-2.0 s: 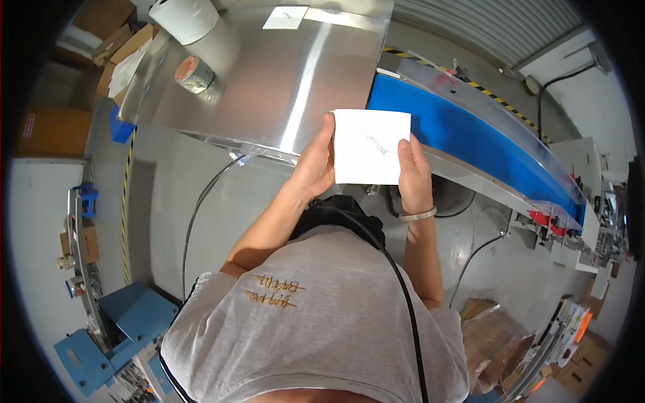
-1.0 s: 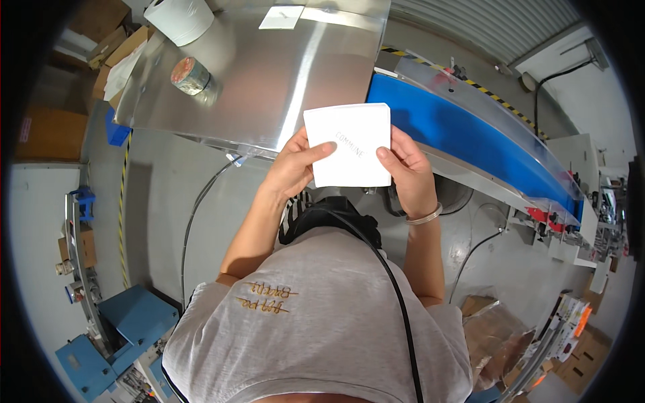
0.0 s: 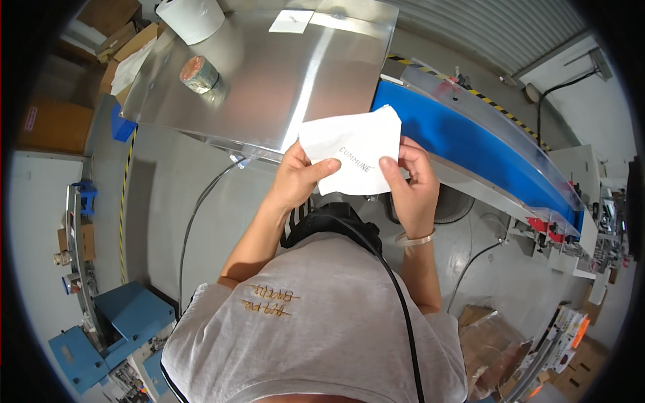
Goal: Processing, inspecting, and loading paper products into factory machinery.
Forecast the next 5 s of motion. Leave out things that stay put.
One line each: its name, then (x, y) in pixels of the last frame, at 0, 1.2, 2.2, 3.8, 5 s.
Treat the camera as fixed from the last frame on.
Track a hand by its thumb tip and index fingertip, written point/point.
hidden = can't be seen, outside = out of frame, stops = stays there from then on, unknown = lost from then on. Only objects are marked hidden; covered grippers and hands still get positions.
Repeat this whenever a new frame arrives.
white printed napkin stack: (352, 152) (379, 174) (357, 159) (310, 105) (458, 131)
left hand: (336, 161)/(337, 134) (338, 184)/(357, 164) (327, 160)/(335, 143) (307, 115)/(308, 109) (318, 130)/(322, 126)
right hand: (384, 161)/(393, 152) (404, 153)/(399, 140) (363, 191)/(374, 147) (337, 107)/(333, 106) (475, 132)/(486, 135)

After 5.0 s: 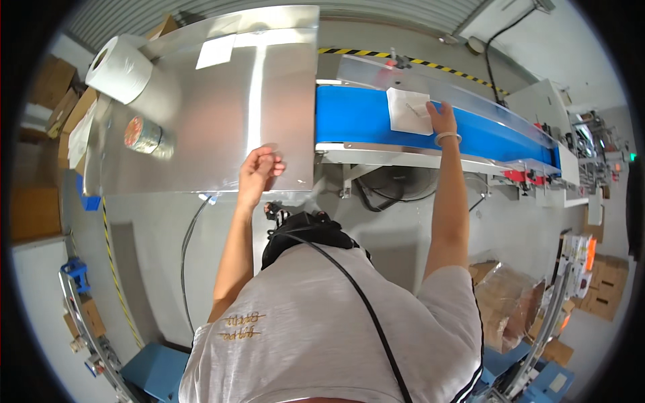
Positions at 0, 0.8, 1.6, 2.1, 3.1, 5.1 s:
white printed napkin stack: (410, 112) (508, 149) hidden hidden hidden hidden
left hand: (270, 156)/(273, 150) (333, 170)/(334, 168) (353, 253)/(354, 250) (327, 360)/(329, 357) (330, 395)/(329, 391) outside
right hand: (427, 107)/(440, 106) (333, 223)/(336, 223) (256, 300)/(259, 298) (252, 326)/(252, 323) outside outside

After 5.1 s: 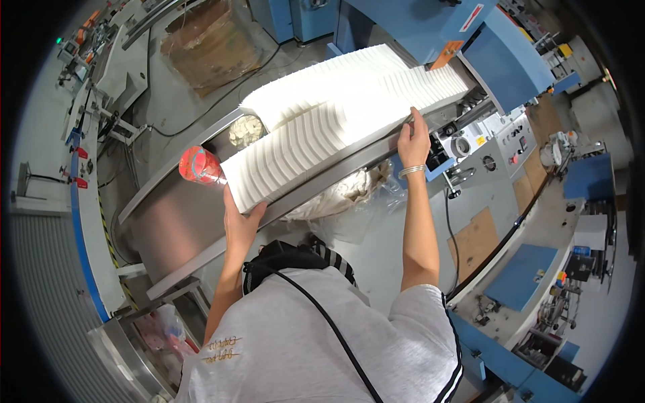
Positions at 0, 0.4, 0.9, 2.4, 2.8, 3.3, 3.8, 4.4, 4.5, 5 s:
long row of white folded napkins: (312, 146) (309, 144) (310, 142) (183, 220) (200, 213) (203, 206) (187, 221) (169, 225) (169, 230) (100, 290)
red cylindrical weight: (201, 166) (201, 166) (201, 166) (201, 166) (187, 157) (344, 115) (345, 122) (345, 122) (345, 122) hidden
left hand: (261, 205)/(231, 180) (262, 204)/(232, 180) (264, 204)/(233, 181) (160, 250)/(155, 241) (160, 250)/(157, 240) (159, 248)/(154, 239) (152, 250)/(161, 249) (159, 243)/(163, 227) (162, 249)/(167, 236) (116, 304)/(106, 292)
right hand: (406, 126)/(415, 110) (404, 129)/(408, 112) (403, 122)/(406, 113) (248, 180)/(264, 139) (188, 173)/(191, 146) (340, 116)/(362, 93) (251, 146)/(263, 162) (225, 190)/(237, 177) (223, 193)/(243, 184) (129, 226)/(126, 197)

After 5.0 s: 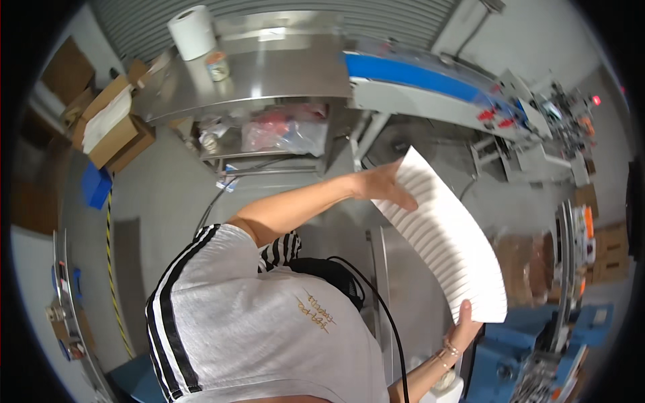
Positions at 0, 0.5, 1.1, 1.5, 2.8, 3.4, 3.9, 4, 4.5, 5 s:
long row of white folded napkins: (451, 237) (308, 88) (281, 78) (301, 79) (276, 74) (276, 72) (253, 66) stops
white printed napkin stack: hidden hidden hidden hidden (341, 78) (343, 79) (395, 79) (397, 70) stops
left hand: (412, 207)/(422, 175) (261, 81)/(262, 79) (262, 81)/(262, 105) (348, 88)/(346, 104) (340, 75)/(337, 60) (340, 75)/(341, 64) (330, 74)/(332, 64) (330, 77)/(333, 66) (325, 72)/(333, 65) (316, 71)/(316, 57)
right hand: (464, 299)/(480, 289) (351, 88)/(355, 82) (302, 38)/(310, 36) (260, 51)/(259, 48) (343, 83)/(337, 69) (353, 79)/(349, 69) (403, 71)/(412, 69) (377, 70)/(378, 60) (339, 77)/(333, 70) (327, 78)/(334, 69)

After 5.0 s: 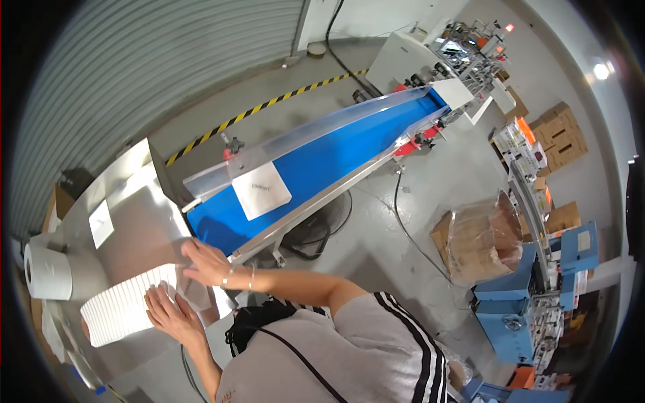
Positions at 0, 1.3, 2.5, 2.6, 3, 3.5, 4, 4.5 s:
white printed napkin stack: (193, 287) (156, 278) (177, 279) (177, 279) (175, 276) (194, 280) hidden hidden
left hand: (173, 298)/(157, 286) (159, 295)/(148, 284) (165, 302)/(151, 293) (163, 303)/(149, 294) (152, 298)/(138, 287) (233, 238)/(222, 226) (420, 194)/(421, 189) (467, 157)/(466, 156)
right hand: (187, 275)/(186, 255) (171, 270)/(159, 247) (173, 246)/(176, 232) (190, 240)/(200, 229) (200, 263)/(206, 255) (294, 265)/(293, 257) (399, 245)/(391, 243) (452, 189)/(447, 192)

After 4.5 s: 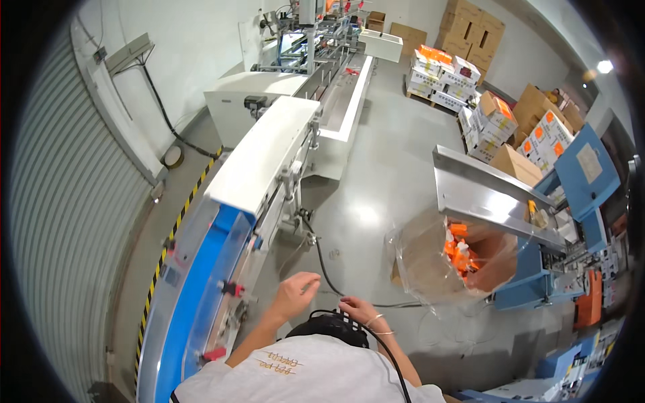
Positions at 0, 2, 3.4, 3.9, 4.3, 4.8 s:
left hand: (315, 283)/(316, 277) (369, 73)/(365, 72) (359, 69)/(354, 69) stops
right hand: (340, 306)/(341, 302) (382, 61)/(378, 60) (324, 46)/(323, 45) (327, 49)/(327, 48) stops

